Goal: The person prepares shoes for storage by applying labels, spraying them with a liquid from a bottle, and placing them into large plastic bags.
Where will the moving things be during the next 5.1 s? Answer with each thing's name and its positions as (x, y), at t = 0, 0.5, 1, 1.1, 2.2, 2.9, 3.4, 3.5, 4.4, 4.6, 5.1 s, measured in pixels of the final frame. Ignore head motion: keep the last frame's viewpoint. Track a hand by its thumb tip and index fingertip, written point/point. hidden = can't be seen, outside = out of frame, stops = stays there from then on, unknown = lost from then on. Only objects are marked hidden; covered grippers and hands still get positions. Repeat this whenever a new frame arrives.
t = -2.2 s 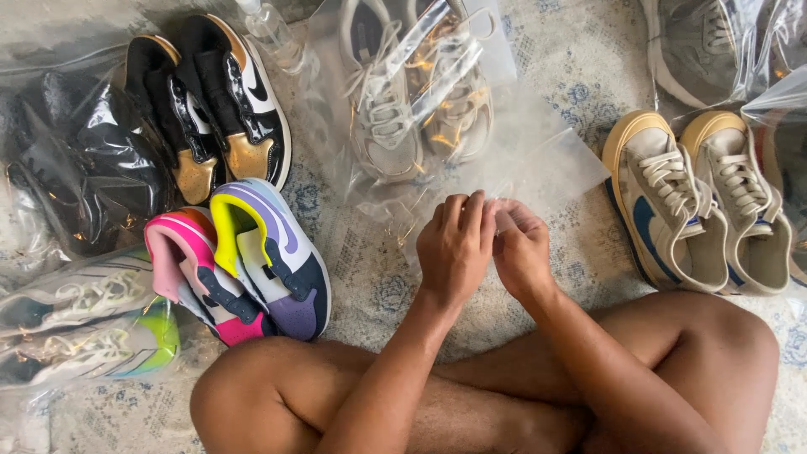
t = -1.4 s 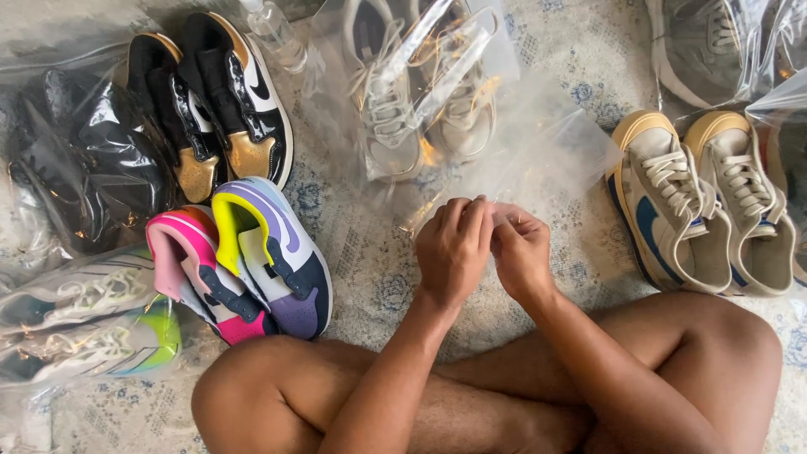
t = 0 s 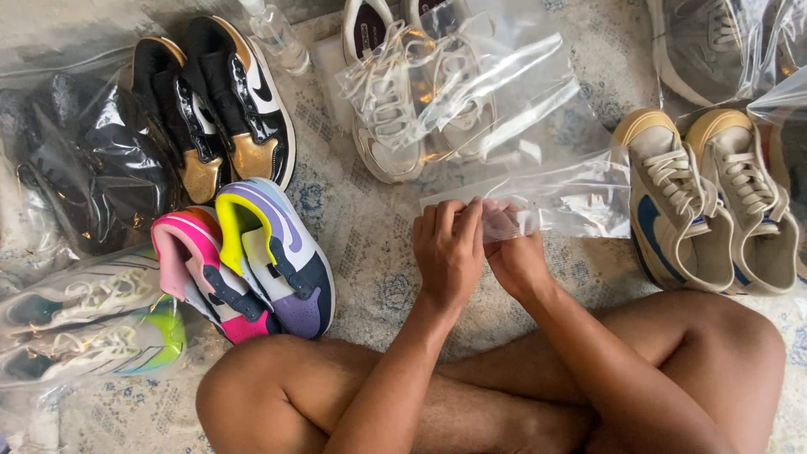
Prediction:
clear plastic zip bag: (492, 132) (509, 144) (540, 162) (541, 163) (544, 162) (531, 179) (515, 182) (517, 188) (464, 256) (460, 254) (482, 248)
left hand: (479, 207)/(483, 199) (485, 208)/(478, 197) (467, 204)/(464, 211) (471, 203)/(467, 212) (448, 210)/(447, 213) (432, 211)/(427, 202) (412, 193)/(412, 182) (401, 188)/(396, 176) (369, 193)/(333, 214) (349, 194)/(363, 211) (373, 195)/(377, 206)
right hand: (492, 207)/(496, 217) (487, 207)/(490, 222) (493, 206)/(499, 221) (489, 206)/(495, 222) (477, 220)/(476, 219) (459, 218)/(445, 220) (494, 235)/(484, 227) (504, 240)/(496, 218) (555, 207)/(557, 179) (536, 202)/(573, 172) (576, 196)/(570, 193)

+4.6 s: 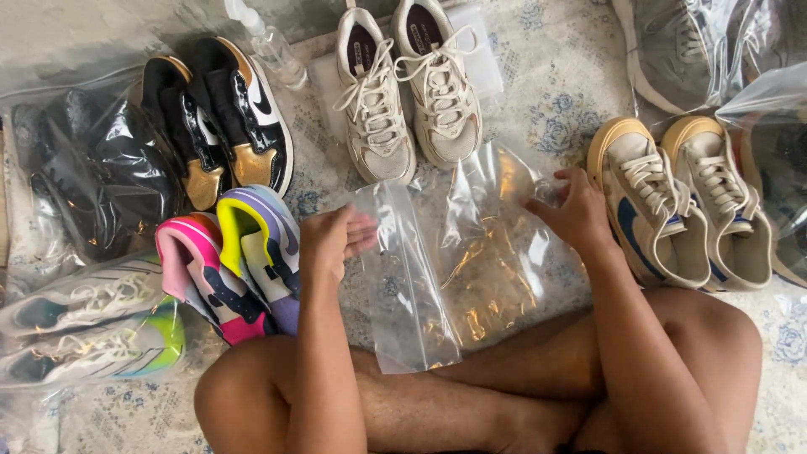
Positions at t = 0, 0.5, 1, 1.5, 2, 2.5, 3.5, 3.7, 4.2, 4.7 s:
clear plastic zip bag: (454, 259) (474, 249) (490, 212) (481, 211) (480, 200) (472, 194) (451, 202) (450, 222) (476, 202) (403, 134)
left hand: (348, 201)/(361, 218) (370, 200)/(374, 211) (340, 198)/(349, 205) (372, 230)/(365, 172) (358, 219)/(362, 208) (344, 207)/(360, 188) (421, 191)/(469, 184) (401, 191)/(475, 179) (341, 204)/(437, 172) (342, 178)/(376, 129)
right hand: (525, 209)/(559, 180) (561, 200)/(555, 197) (630, 153)/(628, 155) (626, 167)/(633, 134) (647, 156)/(658, 134) (639, 156)/(651, 128) (549, 179)/(569, 138) (538, 179)/(570, 150) (606, 182)/(573, 170) (523, 44)/(525, 37)

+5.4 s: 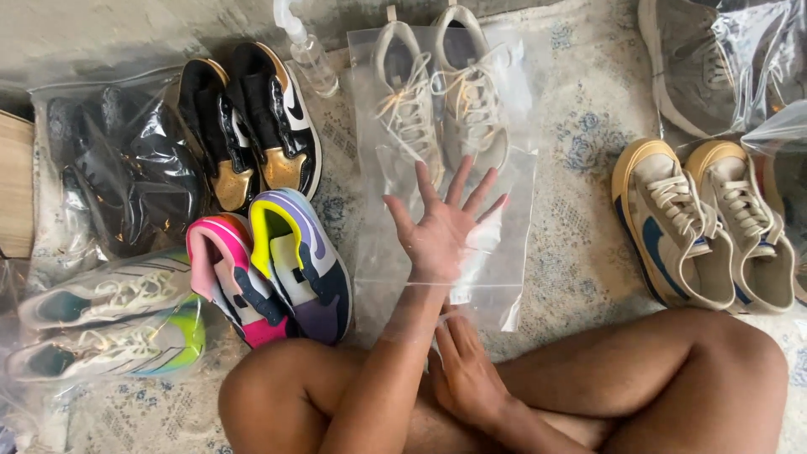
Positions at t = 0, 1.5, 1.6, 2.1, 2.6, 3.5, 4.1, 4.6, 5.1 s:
clear plastic zip bag: (444, 189) (495, 214) (490, 214) (488, 209) (496, 199) (505, 208) (518, 208) (522, 209) (559, 287)
left hand: (387, 196)/(418, 159) (522, 272)/(510, 257) (510, 264)/(486, 226) (484, 232)/(468, 202) (452, 224)/(398, 181) (489, 252)/(464, 211) (522, 344)/(544, 299) (592, 331)/(594, 323) unknown
right hand: (430, 347)/(417, 320) (514, 240)/(517, 208) (499, 238)/(499, 216) (509, 244)/(490, 204) (526, 226)/(572, 184) (503, 224)/(541, 184) (511, 224)/(543, 183) (470, 226)/(487, 179) (421, 223)/(434, 160)

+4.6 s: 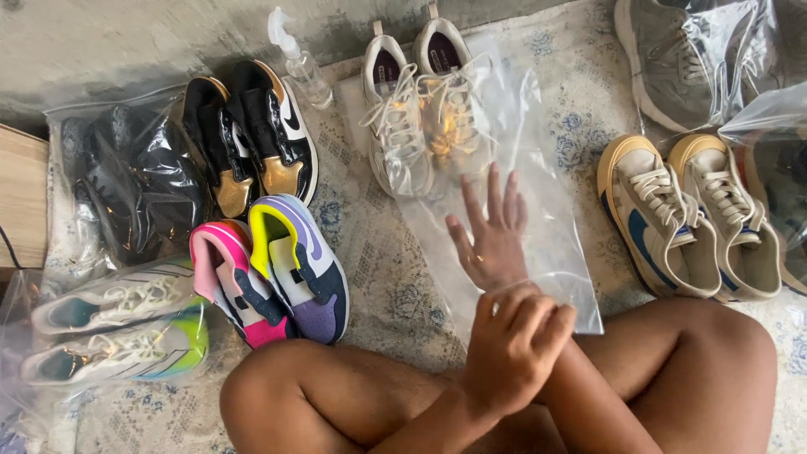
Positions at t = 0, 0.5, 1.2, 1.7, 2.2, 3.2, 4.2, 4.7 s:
clear plastic zip bag: (498, 202) (521, 275) (501, 281) (501, 272) (484, 244) (505, 249) (466, 205) (417, 209)
right hand: (453, 221)/(467, 177) (406, 220)/(417, 161) (410, 230)/(419, 167) (469, 192)/(491, 143) (440, 238)/(429, 170) (512, 228)/(484, 202) (593, 189)/(582, 191) (569, 171)/(604, 129)

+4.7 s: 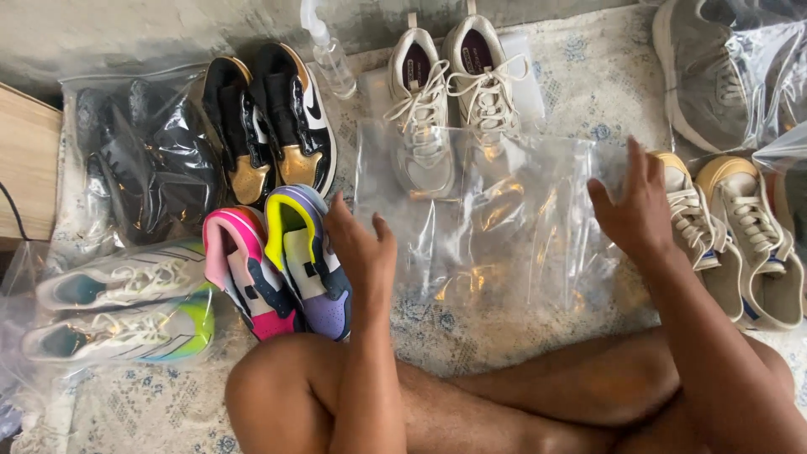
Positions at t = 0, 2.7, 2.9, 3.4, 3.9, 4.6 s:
clear plastic zip bag: (485, 221) (485, 221) (485, 221) (459, 175) (481, 79) (447, 161)
off-white chunky sneaker: (421, 113) (628, 198) (539, 220) (534, 216) (532, 206) (515, 176)
off-white chunky sneaker: (484, 98) (605, 290) (529, 296) (523, 289) (510, 277) (482, 238)
left hand: (376, 217)/(345, 193) (402, 218)/(374, 190) (382, 226)/(354, 189) (364, 196)/(371, 198) (416, 90)/(406, 8) (420, 247)/(410, 255)
right hand: (593, 181)/(632, 140) (714, 280)/(716, 253) (604, 278)/(605, 262) (594, 279)/(589, 259) (577, 272)/(585, 255) (544, 241)/(560, 231)

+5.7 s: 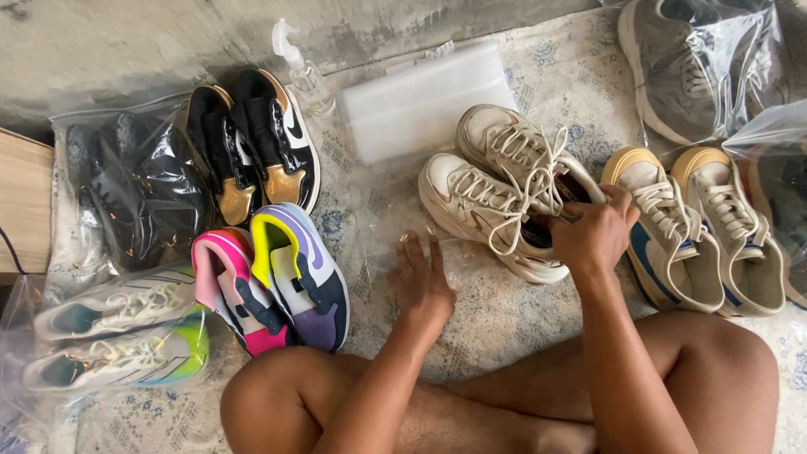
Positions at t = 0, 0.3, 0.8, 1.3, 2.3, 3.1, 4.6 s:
clear plastic zip bag: (410, 208) (417, 212) (413, 208) (419, 205) (427, 209) (429, 180) (434, 206)
off-white chunky sneaker: (523, 158) (526, 146) (522, 143) (532, 121) (544, 122) stops
off-white chunky sneaker: (489, 214) (494, 206) (489, 202) (495, 177) (490, 159) (541, 153) (524, 303)
left hand: (453, 293)/(432, 240) (432, 293)/(427, 248) (432, 286)/(427, 248) (431, 282)/(424, 247) (432, 278)/(427, 251) (437, 254)/(441, 252) (425, 252)/(422, 249)
right hand: (553, 219)/(567, 206) (560, 205)/(567, 190) (556, 203)/(560, 184) (569, 187)/(569, 170) (538, 171)/(580, 139) (552, 228)/(607, 209) (593, 332)/(602, 276)

